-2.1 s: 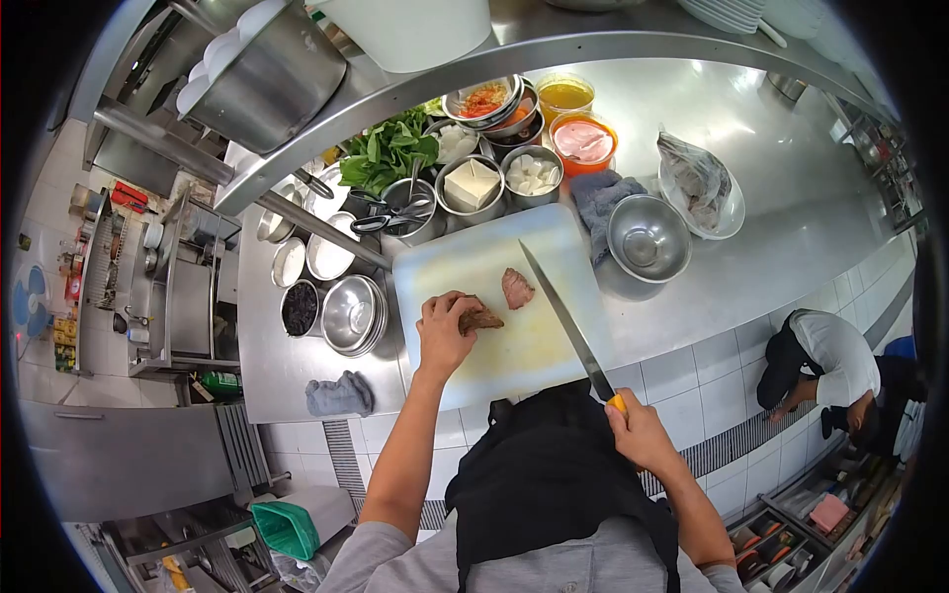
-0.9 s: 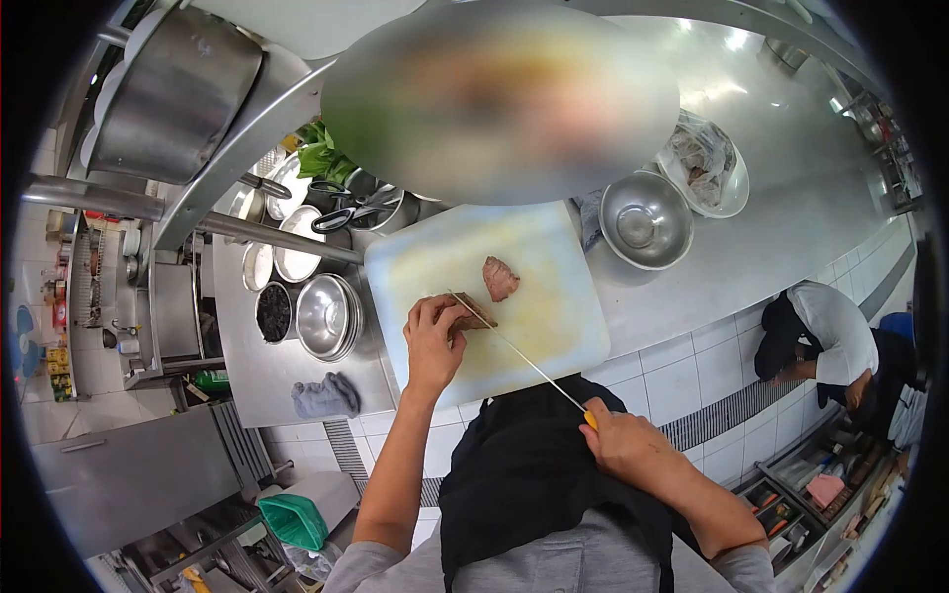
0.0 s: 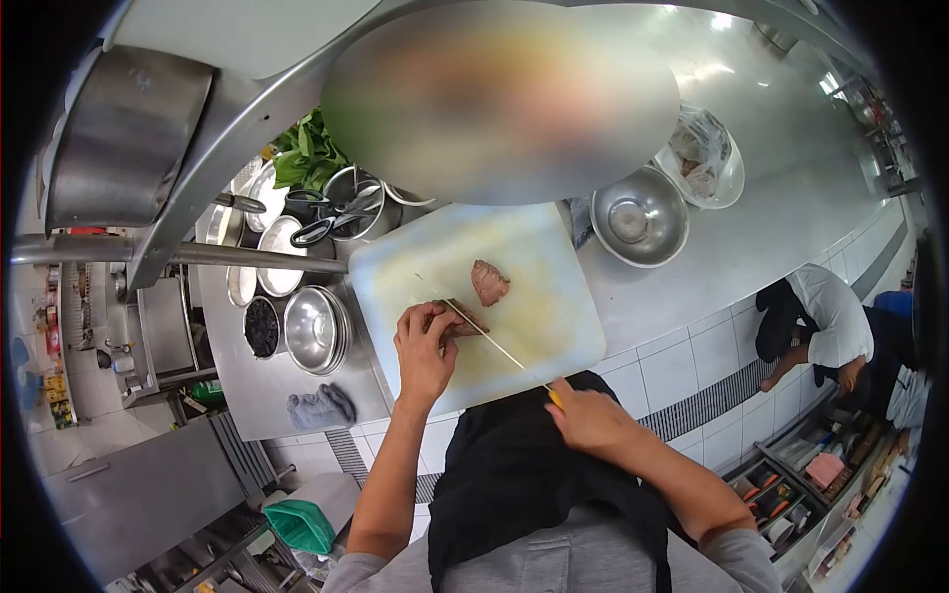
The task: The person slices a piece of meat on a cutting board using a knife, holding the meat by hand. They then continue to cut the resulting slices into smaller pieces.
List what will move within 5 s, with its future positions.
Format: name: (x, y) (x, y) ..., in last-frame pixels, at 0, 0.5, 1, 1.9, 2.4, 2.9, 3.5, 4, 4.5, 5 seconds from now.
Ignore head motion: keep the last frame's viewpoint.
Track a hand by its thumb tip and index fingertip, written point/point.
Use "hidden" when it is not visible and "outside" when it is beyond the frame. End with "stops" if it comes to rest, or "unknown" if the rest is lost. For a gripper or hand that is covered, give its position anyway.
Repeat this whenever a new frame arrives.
long knife with yellow handle: (494, 341) (512, 355) (503, 346) (521, 356) (516, 356) (519, 379) (514, 373) (479, 340) (489, 345) (508, 354)
right hand: (546, 403)/(557, 391) (559, 410)/(568, 398) (557, 412)/(568, 395) (571, 411)/(580, 394) (575, 429)/(583, 405) (573, 444)/(585, 428) (569, 440)/(583, 427) (538, 410)/(550, 395) (543, 406)/(556, 393) (555, 413)/(565, 397)

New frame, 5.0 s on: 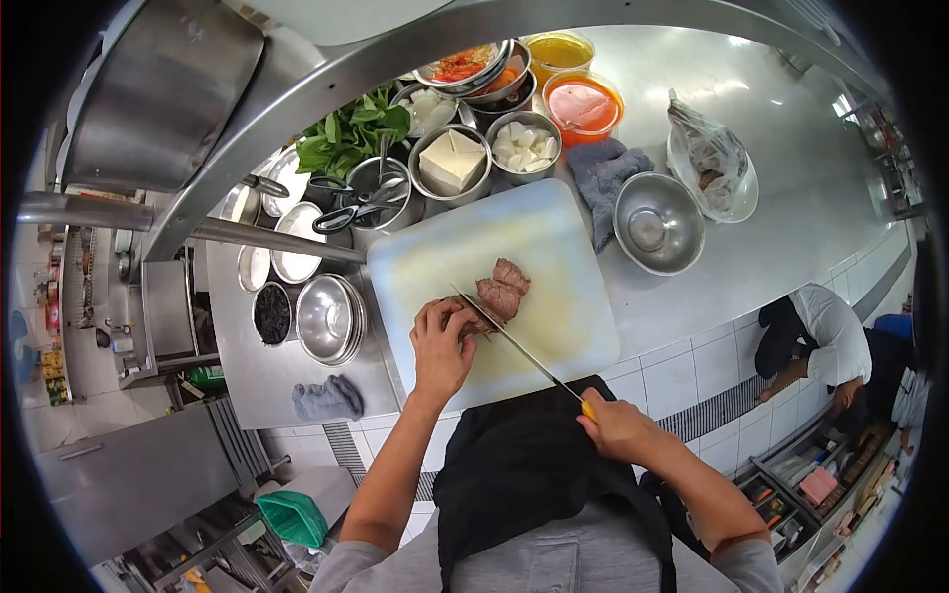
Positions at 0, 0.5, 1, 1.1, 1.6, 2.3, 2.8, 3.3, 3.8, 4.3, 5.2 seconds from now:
long knife with yellow handle: (526, 353) (520, 350) (542, 350) (548, 335) (536, 370) (495, 340) (496, 338) (513, 349) (520, 355) (523, 349) (528, 359)
chunk of cooked meat: (470, 316) (458, 311) (462, 319) (467, 324) (464, 323) (462, 322) (461, 321) (458, 321) (456, 318) (451, 322) (442, 326)
right hand: (570, 414)/(580, 398) (567, 411)/(576, 396) (583, 414)/(590, 399) (592, 415)/(600, 398) (590, 438)/(600, 418) (555, 410)/(568, 395) (550, 405)/(563, 391) (559, 408)/(571, 394) (561, 412)/(572, 398) (572, 408)/(582, 391) (581, 428)/(587, 400)

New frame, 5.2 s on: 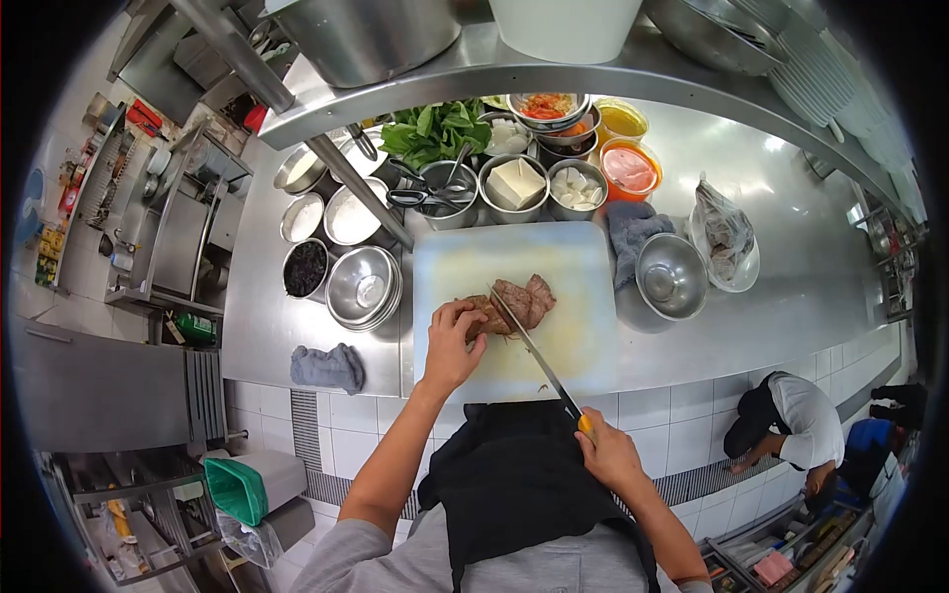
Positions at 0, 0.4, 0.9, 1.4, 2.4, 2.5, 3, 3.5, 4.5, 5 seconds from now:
long knife with yellow handle: (543, 363) (538, 362) (547, 363) (546, 370) (538, 358) (535, 357) (523, 345) (526, 350) (498, 319) (550, 336)
right hand: (579, 435)/(587, 411) (577, 430)/(585, 412) (587, 437)/(598, 416) (588, 444)/(602, 423) (581, 427)/(594, 415) (577, 423)/(590, 411) (564, 411)/(574, 397) (565, 417)/(575, 404) (533, 391)/(543, 376) (589, 406)/(600, 389)

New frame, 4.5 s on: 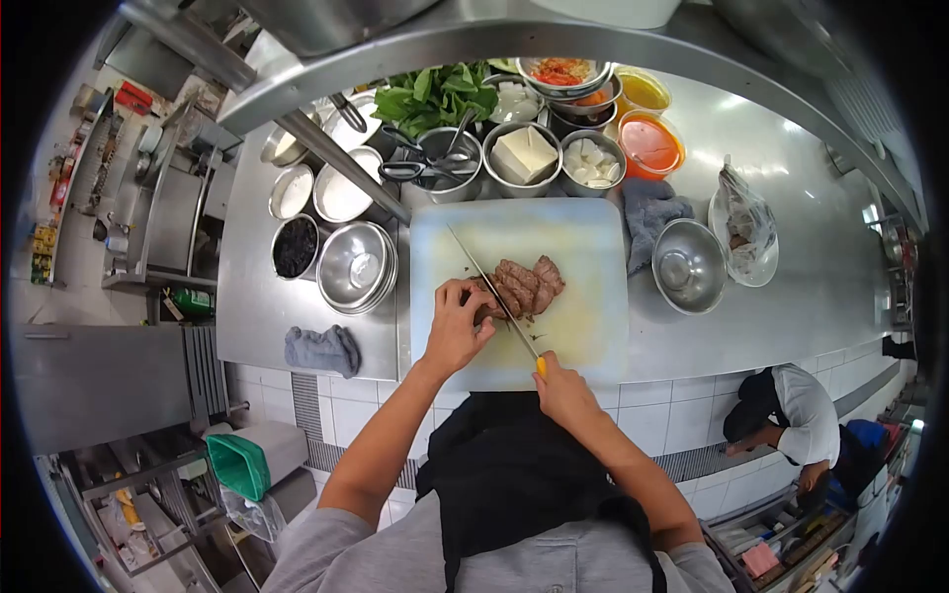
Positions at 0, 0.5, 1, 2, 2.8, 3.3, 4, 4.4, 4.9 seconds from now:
long knife with yellow handle: (501, 302) (557, 325) (555, 335) (534, 361) (499, 307) (493, 293) (520, 335) (506, 318) (512, 323)
pile of meat slices: (529, 286) (546, 274) stops
left hand: (487, 323)/(491, 304) (485, 328)/(488, 307) (475, 332)/(473, 306) (482, 323)/(484, 297) (471, 316)/(471, 289) (486, 323)/(486, 298) stops
right hand: (536, 381)/(548, 366) (595, 402)/(606, 384) (589, 427)/(602, 407) (572, 449)/(588, 428) (548, 389)/(561, 378) (530, 373)/(542, 358) (557, 411)/(568, 396) (548, 398)/(559, 385) (547, 398)/(559, 382)

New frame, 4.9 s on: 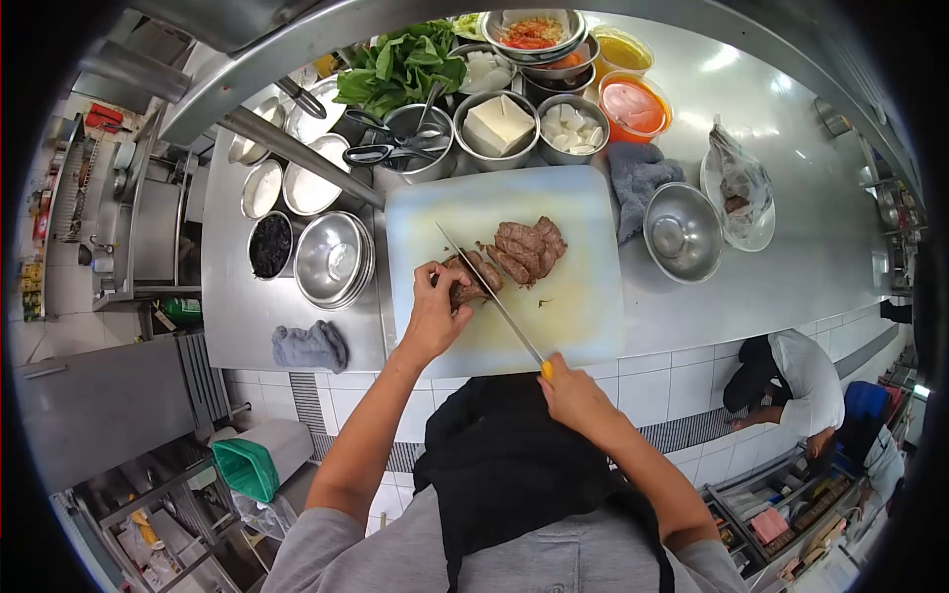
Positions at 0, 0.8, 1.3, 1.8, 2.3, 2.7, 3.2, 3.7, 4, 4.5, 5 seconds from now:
long knife with yellow handle: (498, 304) (568, 296) (527, 344) (504, 340) (517, 341) (497, 317) (468, 282) (467, 283) (482, 298) (484, 297) (478, 287)
chunk of cooked meat: (463, 283) (450, 289) (450, 290) (450, 286) (455, 282) (453, 280) (446, 280) (439, 273) stops
left hand: (462, 308)/(463, 277) (457, 314)/(448, 284) (459, 311)/(447, 282) (457, 295)/(452, 282) (458, 295)/(456, 279) (456, 296)/(454, 278) (455, 293)/(451, 276) (448, 285)/(445, 269) stops
right hand: (540, 380)/(553, 362) (596, 399)/(610, 374) (570, 418)/(582, 394) (556, 426)/(569, 395) (567, 427)/(586, 407) (553, 401)/(570, 384) (525, 361)/(538, 345) (521, 359)/(534, 345) (528, 371)/(542, 356) (527, 368)/(540, 351) (523, 365)/(535, 347)

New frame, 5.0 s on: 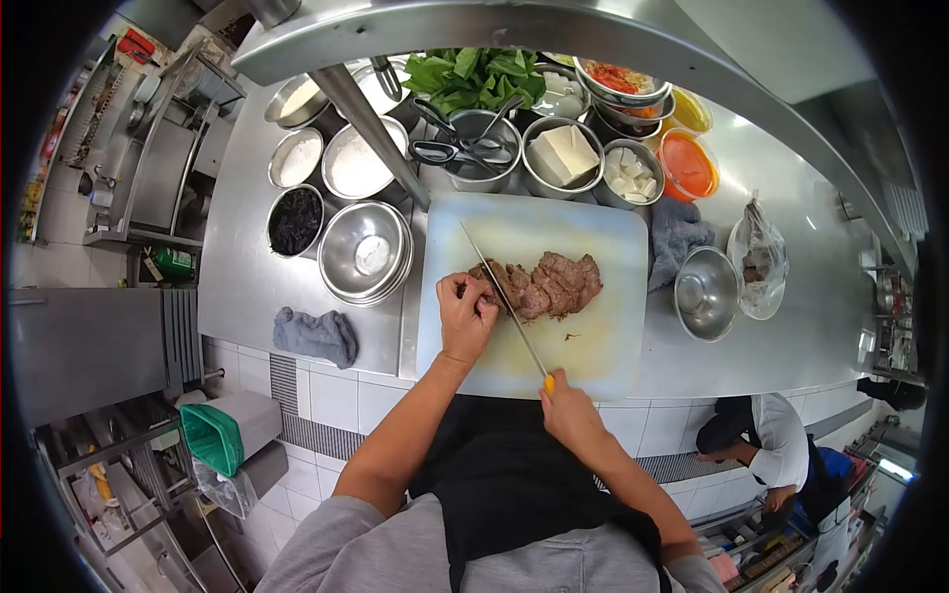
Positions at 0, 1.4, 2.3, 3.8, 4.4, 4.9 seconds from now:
long knife with yellow handle: (510, 310) (545, 373) (525, 357) (516, 335) (502, 316) (509, 323)
chunk of cooked meat: (477, 289) (487, 308) (487, 311) (496, 310) (490, 301) (483, 313)
left hand: (482, 304)/(486, 288) (492, 329)/(487, 311) (487, 326)/(486, 309) (491, 324)/(491, 307) (488, 290)/(486, 269) (527, 249)/(527, 227)
right hand: (542, 394)/(555, 378) (582, 464)/(597, 439) (566, 446)/(584, 428) (553, 415)/(569, 405) (540, 394)/(554, 382) (540, 395)/(554, 383)

